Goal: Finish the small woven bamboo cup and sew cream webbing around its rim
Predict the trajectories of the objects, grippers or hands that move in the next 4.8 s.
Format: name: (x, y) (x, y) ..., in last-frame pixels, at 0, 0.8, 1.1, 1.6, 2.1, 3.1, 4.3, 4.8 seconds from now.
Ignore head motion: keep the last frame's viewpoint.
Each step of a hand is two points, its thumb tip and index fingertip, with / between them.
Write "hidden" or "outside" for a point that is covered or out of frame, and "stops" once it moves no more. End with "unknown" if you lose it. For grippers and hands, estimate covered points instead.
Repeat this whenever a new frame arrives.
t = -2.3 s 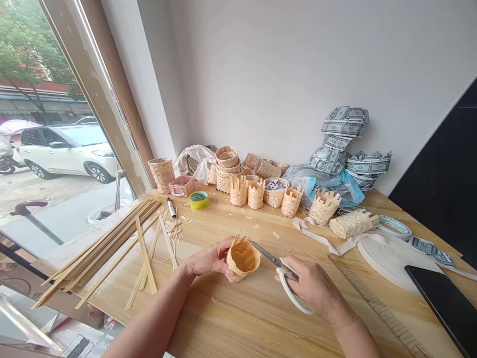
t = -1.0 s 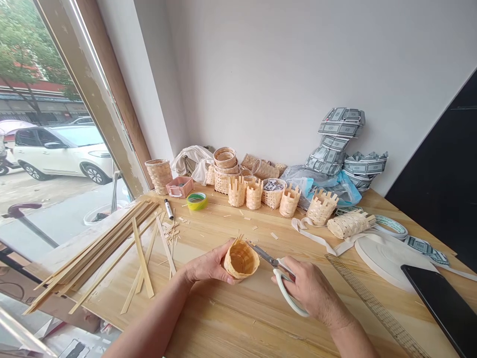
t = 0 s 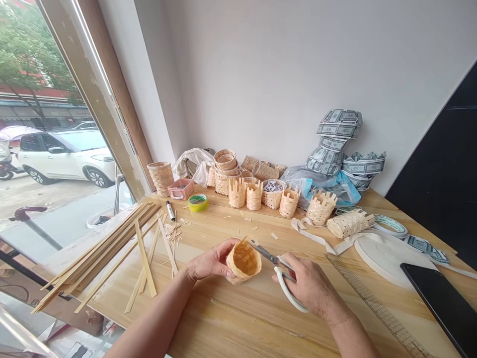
small woven bamboo cup: (244, 262) (244, 264) (241, 264) (243, 254) (246, 259) (246, 262) (245, 250) (257, 248)
white-handled scissors: (279, 267) (280, 269) (280, 271) (281, 266) (281, 266) (281, 267) (289, 258) (278, 254)
left hand: (234, 281)/(246, 247) (235, 283)/(247, 250) (230, 282)/(246, 250) (242, 283)/(244, 236) (246, 286)/(249, 242) (238, 290)/(250, 247) (241, 276)/(244, 235) (258, 271)/(251, 232)
right hand: (280, 276)/(287, 275) (278, 276)/(288, 277) (276, 277)/(287, 280) (280, 273)/(291, 277) (279, 272)/(287, 272) (278, 275)/(288, 276) (285, 264)/(298, 271) (264, 263)/(272, 259)

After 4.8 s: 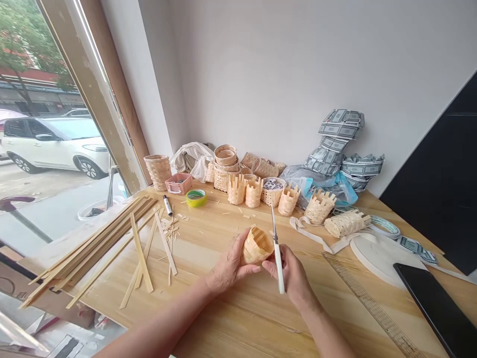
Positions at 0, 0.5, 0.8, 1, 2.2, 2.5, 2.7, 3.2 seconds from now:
small woven bamboo cup: (257, 246) (247, 246) (238, 238) (239, 240) (234, 240) (228, 232) (227, 228) (230, 227)
white-handled scissors: (277, 253) (284, 257) (280, 261) (278, 264) (305, 260) (309, 262) (310, 262) hidden
left hand: (258, 269)/(252, 230) (251, 256)/(248, 229) (242, 253)/(236, 222) (244, 256)/(238, 223) (231, 242)/(233, 220) (222, 229)/(229, 220) (221, 228)/(227, 218) (223, 224)/(230, 217)
right hand: (264, 261)/(271, 257) (272, 262)/(281, 265) (274, 273)/(284, 270) (274, 274)/(281, 269) (304, 261)/(311, 270) (311, 267)/(316, 273) (312, 269)/(317, 272) unknown

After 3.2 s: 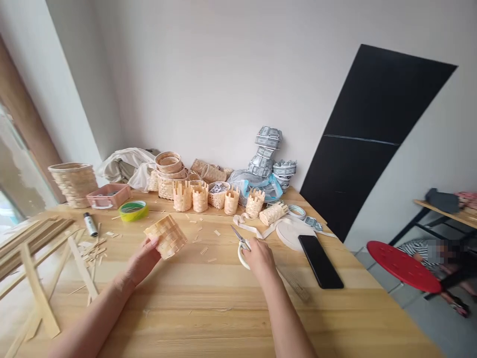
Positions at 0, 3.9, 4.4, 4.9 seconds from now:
small woven bamboo cup: (166, 237) hidden (249, 232) (248, 231)

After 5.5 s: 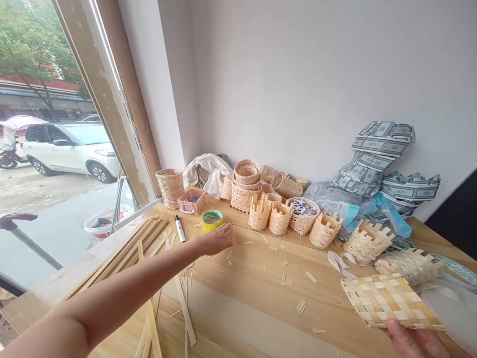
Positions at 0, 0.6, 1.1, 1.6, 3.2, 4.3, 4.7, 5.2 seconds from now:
small woven bamboo cup: (389, 303) (391, 303) (389, 300) (394, 300) (425, 306) (434, 304) (433, 310) (437, 313)
small bamboo offcuts: (272, 268) (281, 274) (275, 276) (285, 277) (293, 272) (238, 269) (205, 267) (201, 276)
left hand: (231, 245)/(233, 233) (263, 259)/(268, 244) (209, 286)/(219, 263) (287, 267)/(291, 251) (311, 245)/(309, 245) unknown
right hand: (387, 315)/(385, 290) (389, 314)/(391, 286) (391, 315)/(388, 285) (397, 316)/(397, 286) (439, 328)/(427, 291) (445, 328)/(436, 291) (437, 327)/(431, 296) (443, 332)/(435, 300)

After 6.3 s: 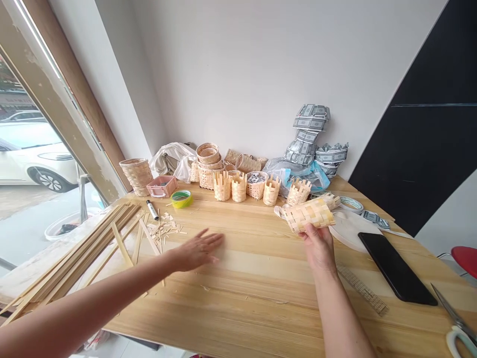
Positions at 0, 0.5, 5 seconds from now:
small woven bamboo cup: (309, 216) (308, 217) (249, 242)
left hand: (217, 261)/(224, 242) (272, 303)/(280, 270) (168, 220)/(175, 222)

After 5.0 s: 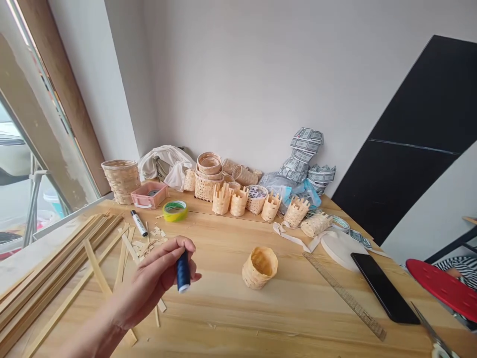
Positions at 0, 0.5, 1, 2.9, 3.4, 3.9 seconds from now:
dark blue thread spool: (183, 271) (220, 286) (262, 279) (295, 335) (252, 327) (216, 275)
left hand: (186, 249)/(192, 250) (218, 269)/(218, 261) (255, 274)/(252, 264) (276, 308)/(281, 285) (264, 305)/(260, 300) (222, 278)/(223, 265)

